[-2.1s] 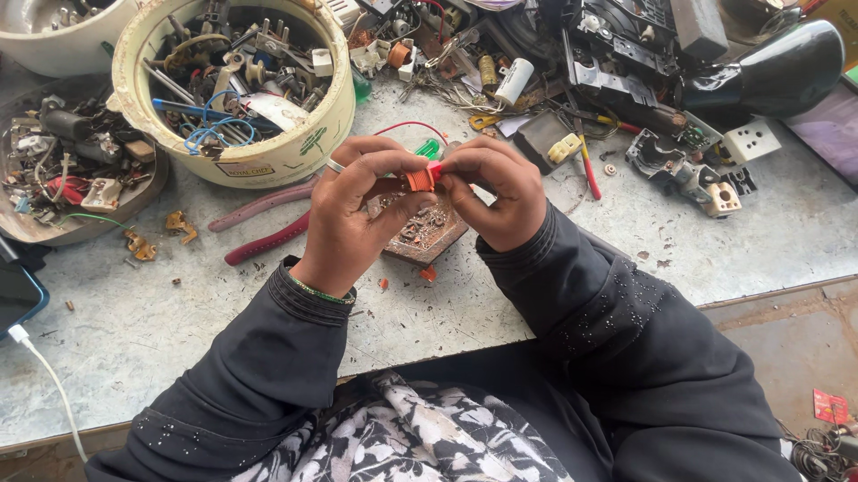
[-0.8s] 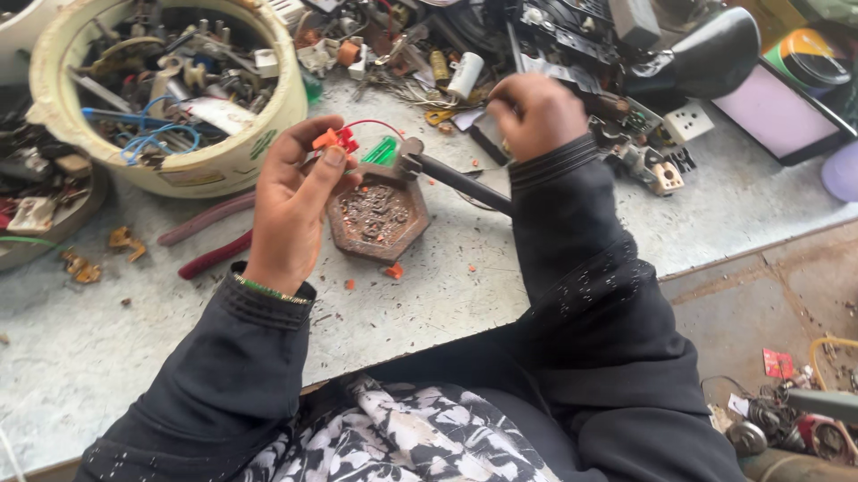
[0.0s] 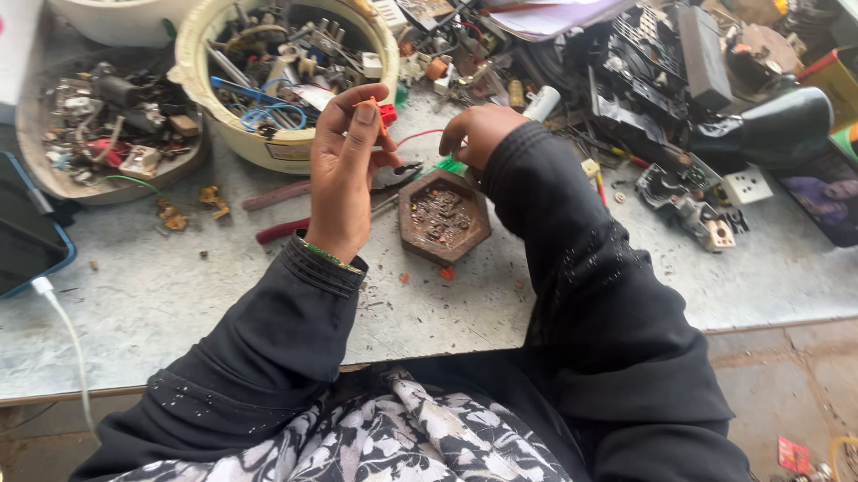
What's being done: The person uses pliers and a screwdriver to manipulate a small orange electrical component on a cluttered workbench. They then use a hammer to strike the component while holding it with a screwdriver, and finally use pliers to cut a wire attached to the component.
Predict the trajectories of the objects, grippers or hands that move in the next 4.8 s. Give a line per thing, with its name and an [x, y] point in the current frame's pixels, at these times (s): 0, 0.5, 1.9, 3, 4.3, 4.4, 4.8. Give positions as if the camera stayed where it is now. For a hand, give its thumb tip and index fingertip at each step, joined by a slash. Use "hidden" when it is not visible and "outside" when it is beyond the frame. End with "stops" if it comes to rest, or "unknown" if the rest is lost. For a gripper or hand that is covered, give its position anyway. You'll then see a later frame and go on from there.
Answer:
small orange and red electrical component: [381, 116] [368, 99] [372, 123] [383, 103] [430, 87] [425, 94] [442, 107]
green-handled screwdriver: [442, 169] [471, 138] [455, 139] [455, 139] [510, 85] [508, 81] [494, 108]
left hand: [365, 108]/[380, 89] [357, 100]/[365, 81] [344, 107]/[378, 117] [358, 90]/[381, 72] [416, 78]/[432, 63] [441, 86]/[451, 72] [468, 98]/[473, 89]
right hand: [460, 159]/[445, 150] [502, 125]/[497, 110] [578, 95]/[577, 91] [515, 126]/[507, 115] [573, 77]/[555, 72] [567, 80]/[550, 77] [534, 117]/[523, 93]

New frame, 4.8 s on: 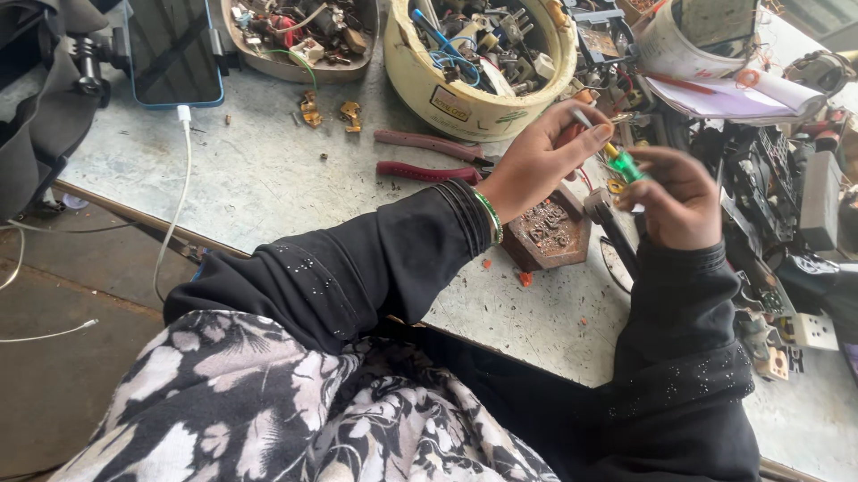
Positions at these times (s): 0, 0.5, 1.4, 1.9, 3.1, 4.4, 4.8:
small orange and red electrical component: [572, 133] [562, 183] [519, 225] [516, 222] [524, 168] [538, 178] [543, 196]
green-handled screwdriver: [615, 155] [658, 174] [605, 211] [602, 207] [560, 208] [570, 206] [560, 213]
left hand: [604, 135]/[608, 130] [557, 205]/[576, 179] [504, 240]/[530, 214] [507, 241]/[528, 213] [516, 178]/[524, 159] [522, 195]/[534, 156] [528, 213]/[553, 177]
right hand: [646, 181]/[644, 156] [740, 165]/[720, 156] [663, 195]/[649, 186] [657, 197]/[644, 185] [553, 208]/[570, 192] [556, 207]/[562, 194] [546, 218]/[546, 208]

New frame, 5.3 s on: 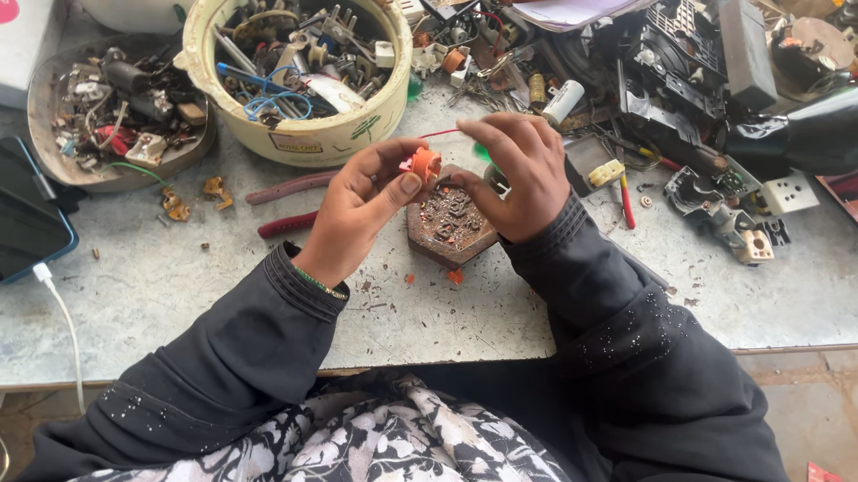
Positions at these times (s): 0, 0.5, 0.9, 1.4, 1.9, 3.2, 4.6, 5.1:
small orange and red electrical component: [422, 165] [424, 178] [425, 182] [447, 212] [443, 208] [491, 165] [456, 190] [445, 185]
green-handled screwdriver: [483, 153] [505, 141] stops
black-handled hammer: [619, 252] [619, 252] [619, 252] [556, 209] [552, 220] [617, 287] stops
pliers with pink and red handles: [308, 199] [308, 199] [308, 199] [308, 199] [308, 199] [361, 186] [373, 239] [358, 237]
left hand: [410, 180]/[421, 146] [417, 192]/[426, 160] [417, 192]/[432, 169] [448, 233]/[453, 197] [434, 224]/[443, 188] [354, 209]/[317, 154] [357, 241]/[319, 225] [349, 222]/[332, 214]
right hand: [467, 174]/[471, 137] [448, 191]/[450, 177] [450, 187]/[452, 175] [539, 213]/[548, 179] [515, 207]/[519, 173] [503, 178]/[498, 145] [469, 199]/[451, 172] [470, 196]/[452, 165]

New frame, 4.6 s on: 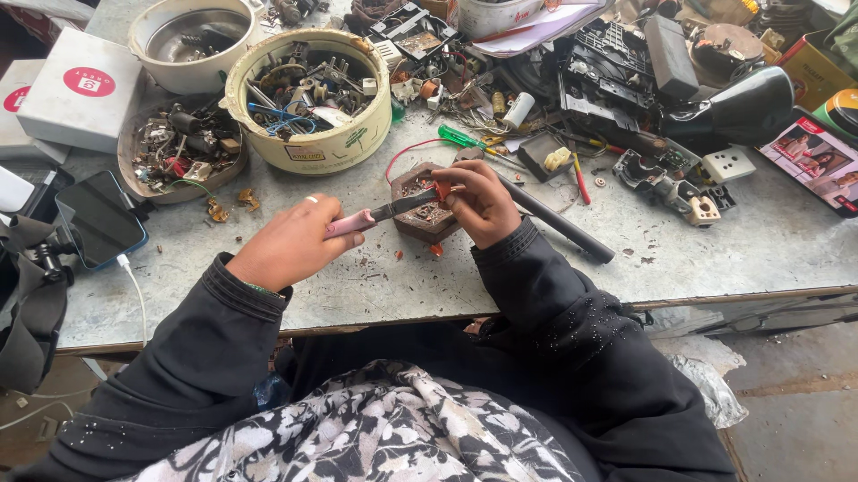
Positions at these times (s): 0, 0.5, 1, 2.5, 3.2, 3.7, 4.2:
small orange and red electrical component: [441, 191] [432, 191] [415, 170] [436, 188] [437, 184] [434, 185] [434, 191]
black-handled hammer: [534, 206] [534, 206] [517, 196] [503, 209] [569, 126] [531, 161] [471, 212]
pliers with pink and red handles: [365, 218] [356, 225] [345, 197] [359, 197] stops
left hand: [361, 239]/[330, 230] [355, 228]/[342, 225] [335, 212]/[323, 208] [362, 189]/[344, 187] [354, 196]/[342, 198] [357, 196]/[335, 194] [358, 197]/[336, 193]
right hand: [453, 199]/[435, 176] [455, 196]/[435, 171] [537, 209]/[540, 177] [542, 242]/[536, 194] [576, 200]/[594, 134] [541, 222]/[548, 167] [502, 231]/[494, 178]

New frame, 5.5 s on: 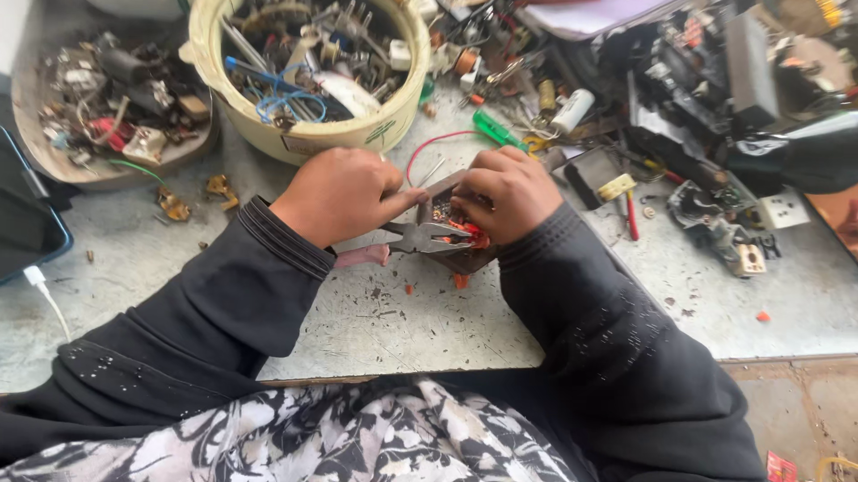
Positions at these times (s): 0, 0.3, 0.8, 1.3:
left hand: [424, 195]/[390, 195] [438, 198]/[438, 185] [452, 196]/[452, 181] [443, 190]/[435, 174]
right hand: [457, 202]/[465, 192] [469, 191]/[470, 182] [468, 188]/[468, 176] [462, 191]/[456, 175]

